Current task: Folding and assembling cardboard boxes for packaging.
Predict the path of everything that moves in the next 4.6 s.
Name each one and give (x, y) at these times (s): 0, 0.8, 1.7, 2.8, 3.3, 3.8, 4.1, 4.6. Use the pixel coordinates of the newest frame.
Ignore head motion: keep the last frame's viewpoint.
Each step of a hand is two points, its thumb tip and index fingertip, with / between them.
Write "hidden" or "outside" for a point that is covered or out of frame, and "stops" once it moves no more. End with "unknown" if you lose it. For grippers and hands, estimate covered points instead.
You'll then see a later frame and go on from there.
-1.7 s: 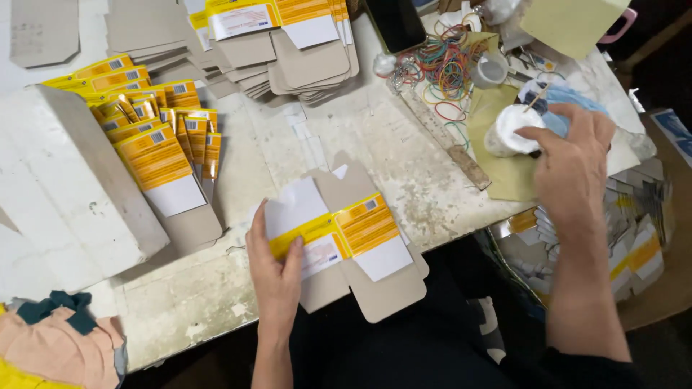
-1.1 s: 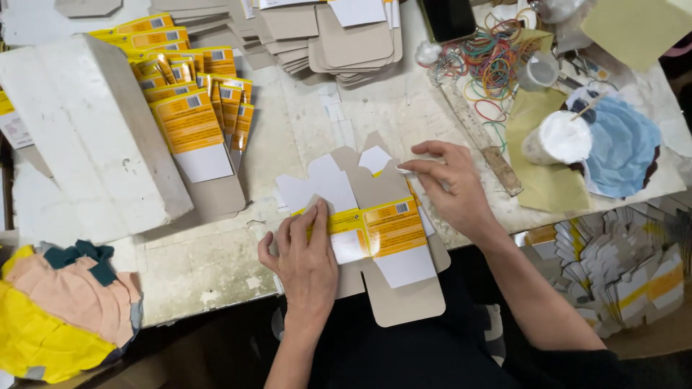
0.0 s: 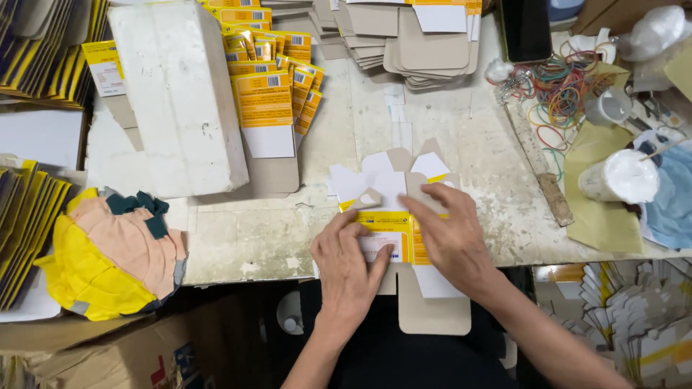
yellow and white carton: (409, 238) (416, 274) (313, 136) (259, 156) stops
yellow and white carton: (416, 176) (416, 176) (416, 176) (401, 219) (400, 236) (407, 236) (402, 239) (423, 241)
white foam block: (178, 99) (178, 99) (168, 93) (188, 111) stops
left hand: (389, 249)/(362, 227) (364, 257)/(373, 253) (230, 150)/(134, 92) (369, 218)/(328, 167) (371, 223)/(353, 179) (375, 214)/(389, 216) (367, 223)/(354, 190) (387, 221)/(373, 177)
right hand: (423, 220)/(398, 206) (465, 207)/(486, 166) (340, 87)/(357, 23) (416, 203)/(434, 153) (432, 192)/(458, 142) (443, 198)/(461, 160) (418, 218)/(442, 169) (498, 209)/(512, 164)

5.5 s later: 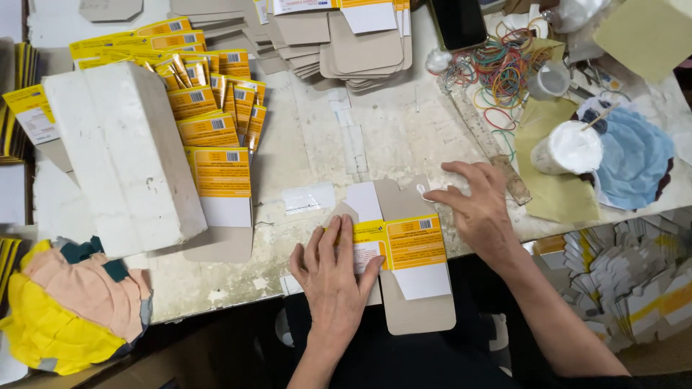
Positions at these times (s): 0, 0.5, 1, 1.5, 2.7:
yellow and white carton: (389, 246) (386, 247) (376, 260) (385, 273) (372, 273)
left hand: (382, 261)/(344, 222) (381, 257)/(343, 236) (338, 253)/(338, 244) (326, 266)/(338, 259) (332, 259)/(328, 253)
right hand: (447, 195)/(425, 191) (385, 220)/(351, 209) (381, 236)/(398, 188) (433, 196)/(456, 155) (392, 224)/(396, 169)

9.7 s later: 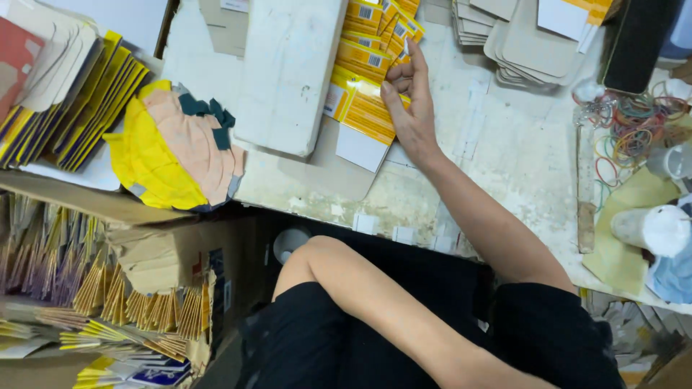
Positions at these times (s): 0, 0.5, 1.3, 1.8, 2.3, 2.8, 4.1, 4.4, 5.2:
yellow and white carton: (355, 117) (358, 123) (363, 136) (365, 134) (365, 138) (379, 148) stops
yellow and white carton: (541, 19) (541, 19) (541, 19) (541, 19) (541, 19) hidden hidden (516, 168) (505, 219)
left hand: outside outside (515, 281)/(561, 273) (516, 278)/(560, 272) (520, 281)/(564, 275) (514, 287)/(560, 264) (431, 159)/(422, 120) (446, 176)/(431, 125) (431, 185)/(440, 168)
right hand: (383, 89)/(409, 43) (386, 100)/(412, 58) (381, 120)/(402, 76) (381, 123)/(402, 79) (381, 129)/(403, 84) (428, 95)/(457, 63) unknown

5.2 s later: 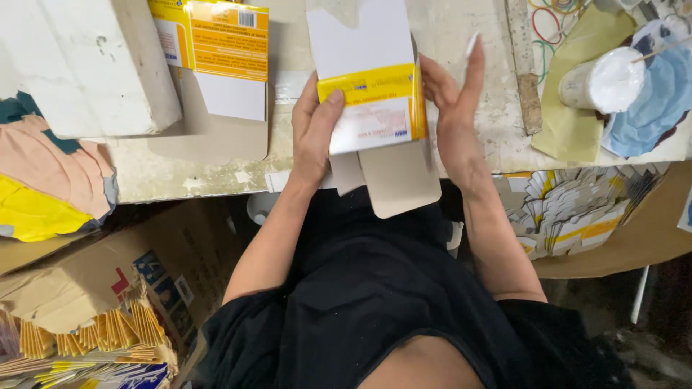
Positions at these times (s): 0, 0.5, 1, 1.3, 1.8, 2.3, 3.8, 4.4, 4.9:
yellow and white carton: (370, 106) (371, 122) (377, 116) (375, 123) (376, 122) (378, 122) (411, 133) (399, 131) (397, 137)
left hand: (341, 97)/(352, 72) (345, 113)/(352, 97) (338, 110)/(313, 53) (355, 114)/(343, 74) (382, 131)/(345, 73) (380, 131)/(346, 76) (385, 134)/(354, 83) (386, 133)/(353, 88) (388, 131)/(349, 111)
right hand: (422, 125)/(471, 53) (416, 96)/(455, 46) (407, 99)/(470, 31) (408, 96)/(449, 40) (412, 92)/(464, 36) (407, 93)/(460, 35) (477, 77)/(455, 70) (470, 82)/(447, 73) (385, 94)/(359, 80)

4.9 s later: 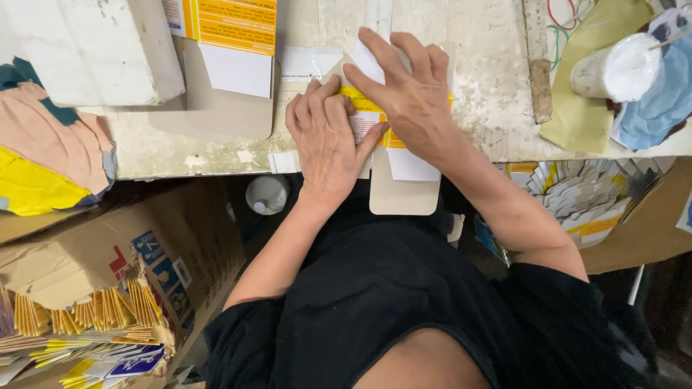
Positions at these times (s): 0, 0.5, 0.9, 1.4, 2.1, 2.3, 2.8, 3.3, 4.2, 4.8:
yellow and white carton: (389, 121) (396, 126) (398, 138) (406, 145) (397, 134) stops
left hand: (386, 126)/(347, 104) (354, 115)/(354, 101) (359, 120)/(361, 101) (365, 119)/(366, 116) (363, 100)/(359, 73) (363, 100)/(359, 76) (364, 101)/(361, 79) (364, 102)/(362, 80) stops
right hand: (384, 88)/(358, 73) (399, 113)/(454, 57) (405, 120)/(443, 83) (474, 77)/(519, 32) (428, 71)/(442, 29) (428, 73)/(440, 31) (426, 76)/(431, 39) (426, 76)/(430, 40) (425, 80)/(430, 43) (425, 84)/(432, 45)

